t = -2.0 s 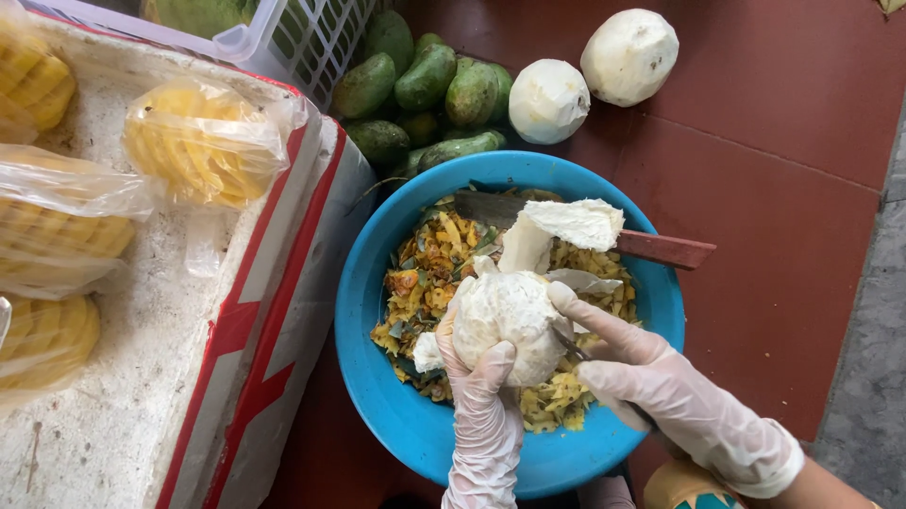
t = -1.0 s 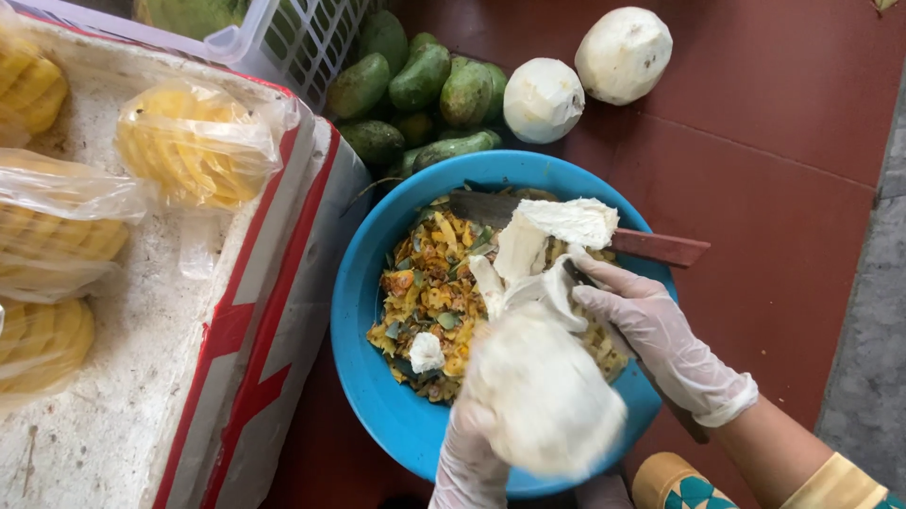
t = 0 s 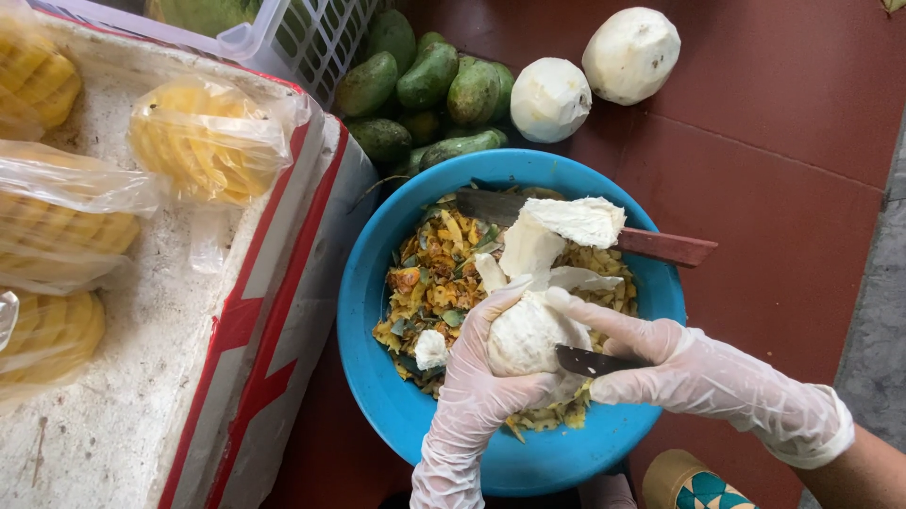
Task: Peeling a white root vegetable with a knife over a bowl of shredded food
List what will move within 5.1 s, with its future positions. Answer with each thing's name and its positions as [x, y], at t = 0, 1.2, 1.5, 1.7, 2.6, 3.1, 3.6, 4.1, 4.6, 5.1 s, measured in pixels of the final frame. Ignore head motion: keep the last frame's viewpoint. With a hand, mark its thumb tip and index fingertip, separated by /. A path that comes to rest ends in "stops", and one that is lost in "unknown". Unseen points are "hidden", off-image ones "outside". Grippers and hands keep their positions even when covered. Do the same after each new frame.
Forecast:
white peeled round fruit: [537, 344] [548, 345] [541, 344] [543, 349] [517, 354] [482, 316] [494, 317] stops
small dark-bladed knife: [644, 370] [670, 375] [653, 379] [651, 365] [672, 357] [626, 397] [605, 384] [589, 370] [602, 387] [632, 383]
left hand: [555, 388]/[525, 296] [564, 398]/[535, 300] [566, 398]/[537, 301] [573, 403]/[542, 306] [509, 392]/[481, 275] [462, 334]/[452, 285] [476, 333]/[469, 288] [495, 341]/[461, 290] [489, 341]/[456, 292] [489, 343]/[455, 294]
right hand: [595, 396]/[557, 313] [623, 342]/[580, 312] [617, 378]/[568, 300] [609, 386]/[568, 324] [599, 307]/[585, 278] [573, 365]/[544, 306] [555, 379]/[546, 289] [544, 380]/[545, 291] [558, 371]/[538, 297] [584, 330]/[561, 279]

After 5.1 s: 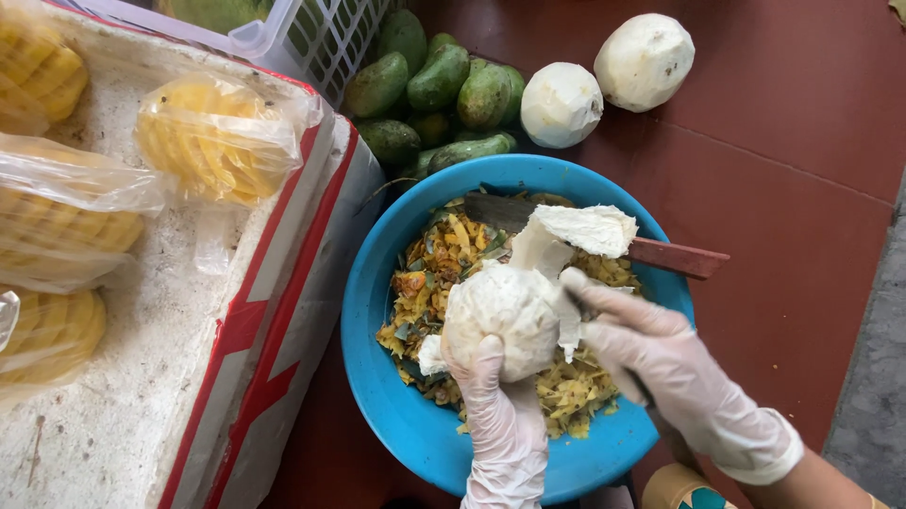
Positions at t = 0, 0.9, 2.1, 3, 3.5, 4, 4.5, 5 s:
small dark-bladed knife: [641, 390] [640, 405] [610, 390] [619, 416] [620, 406] [619, 397] [638, 399] [649, 397]
left hand: [498, 346]/[462, 295] [527, 364]/[449, 284] [490, 344]/[494, 291] [495, 350]/[485, 295] [499, 351]/[493, 299] [502, 351]/[501, 301] [503, 351]/[495, 290] [467, 349]/[491, 293]
right hand: [593, 335]/[570, 283] [599, 352]/[574, 302] [573, 389]/[559, 290] [573, 374]/[547, 299] [582, 347]/[556, 308] [579, 367]/[561, 281] [591, 338]/[559, 291] [599, 326]/[574, 271]

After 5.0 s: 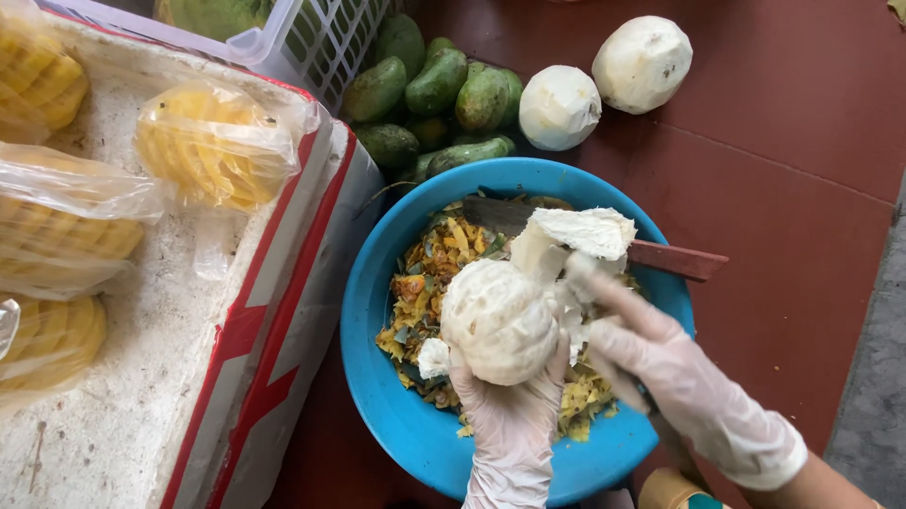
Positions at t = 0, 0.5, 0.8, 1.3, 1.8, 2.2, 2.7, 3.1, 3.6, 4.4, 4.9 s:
white peeled round fruit: [498, 321] [493, 320] [507, 321] [531, 334] [517, 323] [519, 321] [523, 322] [519, 317] [523, 319] [521, 326] [528, 331]
small dark-bladed knife: [646, 399] [612, 409] [645, 399] [690, 406] [640, 388] [632, 378] [681, 406] [639, 364] [657, 398] [649, 395] [683, 409]
left hand: [464, 351]/[489, 295] [489, 362]/[487, 304] [489, 363]/[490, 301] [536, 383]/[494, 288] [541, 371]/[474, 273] [545, 364]/[480, 278] [546, 363]/[480, 275] [554, 365]/[471, 278] [554, 369]/[481, 275] [551, 383]/[483, 282] [555, 388]/[488, 283]
right hand: [595, 328]/[571, 273] [573, 376]/[555, 304] [604, 334]/[577, 288] [628, 357]/[584, 297] [592, 401]/[569, 313] [586, 394]/[575, 311] [615, 367]/[578, 301] [591, 371]/[572, 313] [616, 376]/[574, 295] [603, 372]/[572, 308] [622, 357]/[573, 303]

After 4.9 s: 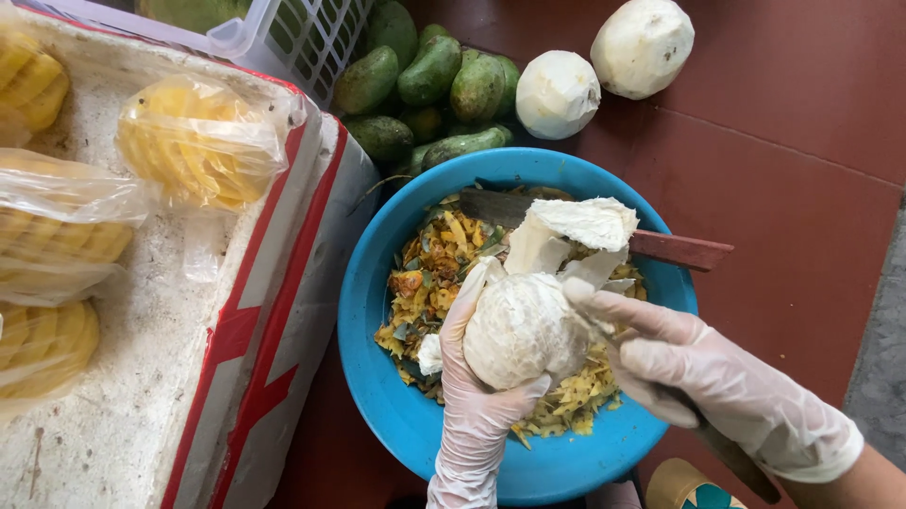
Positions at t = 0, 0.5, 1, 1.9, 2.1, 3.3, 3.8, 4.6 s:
white peeled round fruit: [524, 331] [526, 334] [519, 332] [480, 354] [476, 349] [523, 365] [528, 369] [541, 356]
small dark-bladed knife: [685, 407] [669, 402] [656, 393] [661, 366] [662, 380] [703, 429] [688, 488] [677, 462]
left hand: [553, 389]/[482, 282] [556, 391]/[486, 286] [548, 392]/[483, 287] [499, 430]/[494, 353] [486, 415]/[486, 343] [481, 383]/[496, 306] [471, 377]/[492, 285] [515, 387]/[484, 252]
right hand: [622, 355]/[572, 300] [605, 357]/[573, 306] [605, 358]/[576, 308] [591, 302]/[581, 253] [598, 328]/[566, 268] [688, 344]/[625, 282] [633, 460]/[592, 337] [607, 388]/[563, 338]

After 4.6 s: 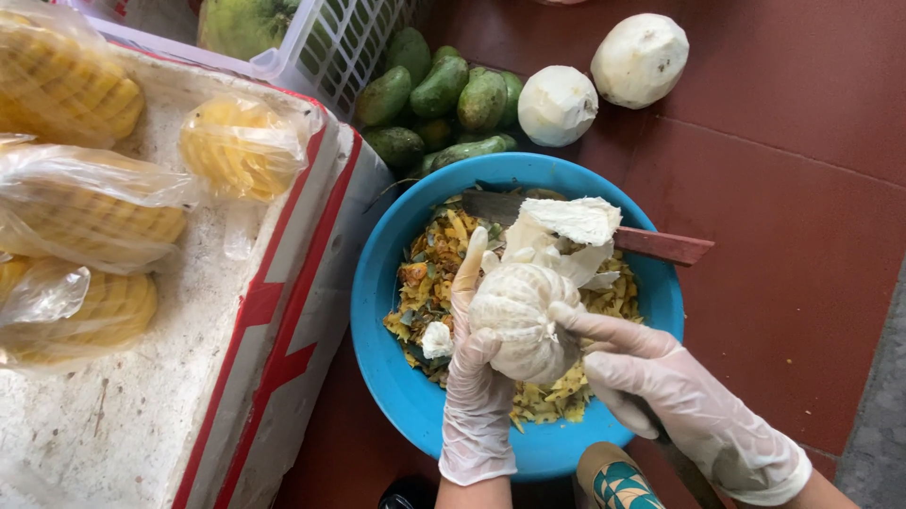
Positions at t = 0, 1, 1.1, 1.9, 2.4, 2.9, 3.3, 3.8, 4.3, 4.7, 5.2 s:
white peeled round fruit: [525, 321] [524, 322] [522, 323] [512, 323] [504, 321] [517, 330] [549, 344] [549, 309] [521, 308] [501, 301] [525, 304]
small dark-bladed knife: [655, 428] [642, 408] [646, 418] [676, 375] [666, 378] [657, 371] [640, 382] [643, 371] [614, 301] [625, 309] [619, 301]
left hand: [496, 338]/[484, 237] [503, 348]/[469, 240] [504, 349]/[468, 241] [459, 330]/[465, 253] [441, 321]/[480, 286] [456, 314]/[493, 295] [498, 313]/[521, 298] [541, 320]/[516, 277] [497, 315]/[494, 287] [470, 287]/[480, 287] [499, 306]/[497, 280]
right hand: [592, 360]/[557, 319] [610, 358]/[565, 316] [599, 373]/[565, 314] [647, 292]/[635, 223] [623, 294]/[595, 261] [632, 294]/[598, 266] [602, 342]/[577, 267] [619, 285]/[598, 257] [603, 314]/[607, 244] [611, 334]/[618, 261] [562, 332]/[549, 261]

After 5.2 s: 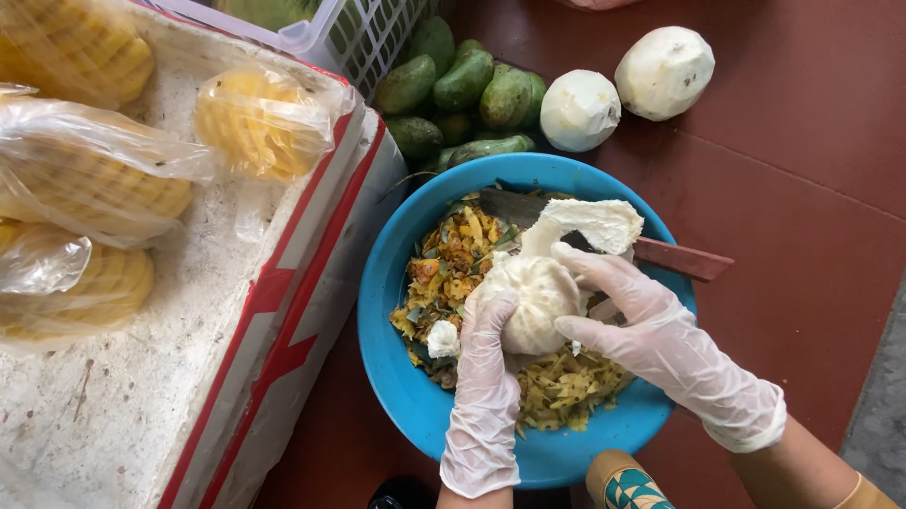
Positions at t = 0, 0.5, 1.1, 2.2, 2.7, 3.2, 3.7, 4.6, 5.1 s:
white peeled round fruit: [531, 303] [528, 304] [537, 307] [504, 294] [505, 295] [505, 292] [509, 294] [507, 289] [510, 286]
small dark-bladed knife: [623, 306] [620, 295] [620, 295] [627, 376] stops
left hand: [505, 303]/[500, 277] [518, 309]/[498, 265] [505, 305]/[508, 279] [470, 299]/[474, 275] [487, 303]/[473, 274] [499, 312]/[467, 257] [492, 310]/[478, 270] [507, 320]/[468, 251] [527, 323]/[473, 248]
right hand: [569, 334]/[560, 261] [571, 338]/[558, 263] [579, 351]/[564, 271] [642, 408]/[612, 342] [635, 396]/[610, 350] stops

